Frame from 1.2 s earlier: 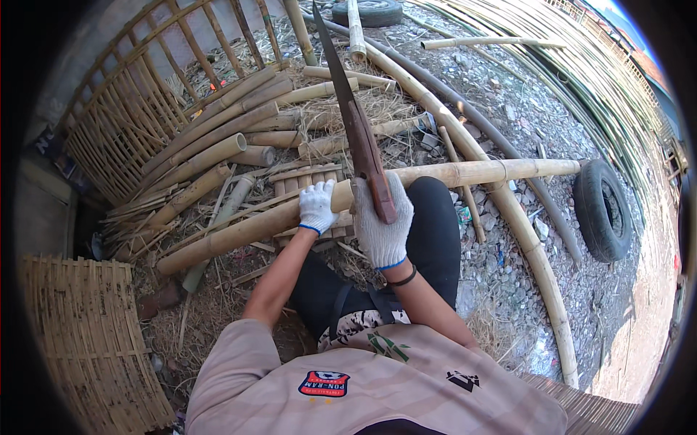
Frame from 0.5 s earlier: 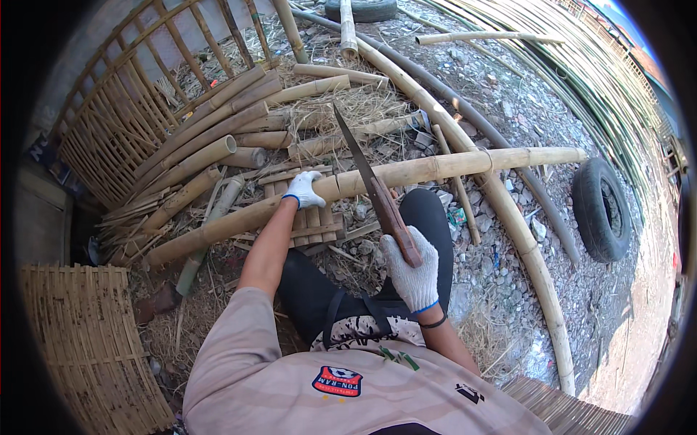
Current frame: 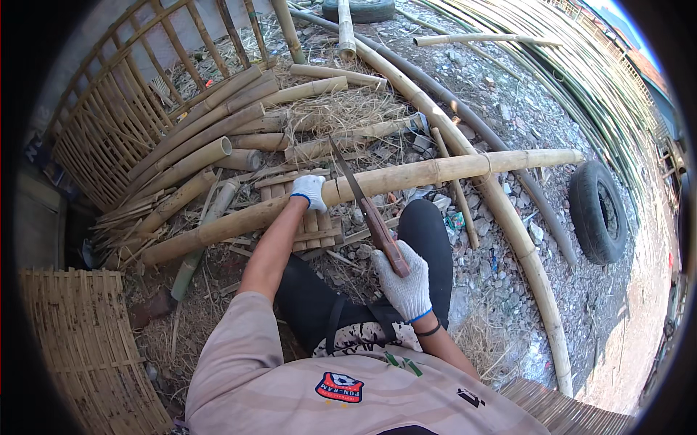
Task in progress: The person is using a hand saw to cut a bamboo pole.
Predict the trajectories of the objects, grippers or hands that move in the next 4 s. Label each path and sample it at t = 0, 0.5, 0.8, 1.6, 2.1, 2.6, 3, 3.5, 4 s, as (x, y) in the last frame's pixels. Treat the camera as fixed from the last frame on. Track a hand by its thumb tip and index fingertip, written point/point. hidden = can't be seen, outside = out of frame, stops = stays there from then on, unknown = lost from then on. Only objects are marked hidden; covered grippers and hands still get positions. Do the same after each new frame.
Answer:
hand saw with wooden handle: (368, 211) (364, 213) (358, 217) (349, 201) (347, 204) (337, 208) (348, 221) (354, 232) (360, 212)
long tan bamboo pole: (365, 185) (363, 186) (360, 185) (362, 194) (355, 181) (347, 185) (342, 192) (330, 182) (257, 247)
left hand: (322, 207)/(319, 184) (336, 210)/(328, 178) (336, 203)/(326, 183) (336, 212)/(330, 189) (329, 200)/(321, 176) (330, 206)/(322, 187) (334, 207)/(328, 189) (330, 201)/(318, 184) (319, 219)/(308, 186)
right hand: (372, 253)/(383, 253) (368, 251)/(378, 254) (359, 251)/(370, 255) (349, 227)/(358, 233) (349, 234)/(361, 240) (346, 237)/(357, 241) (350, 251)/(362, 254) (364, 265)/(374, 269) (368, 257)/(388, 247)

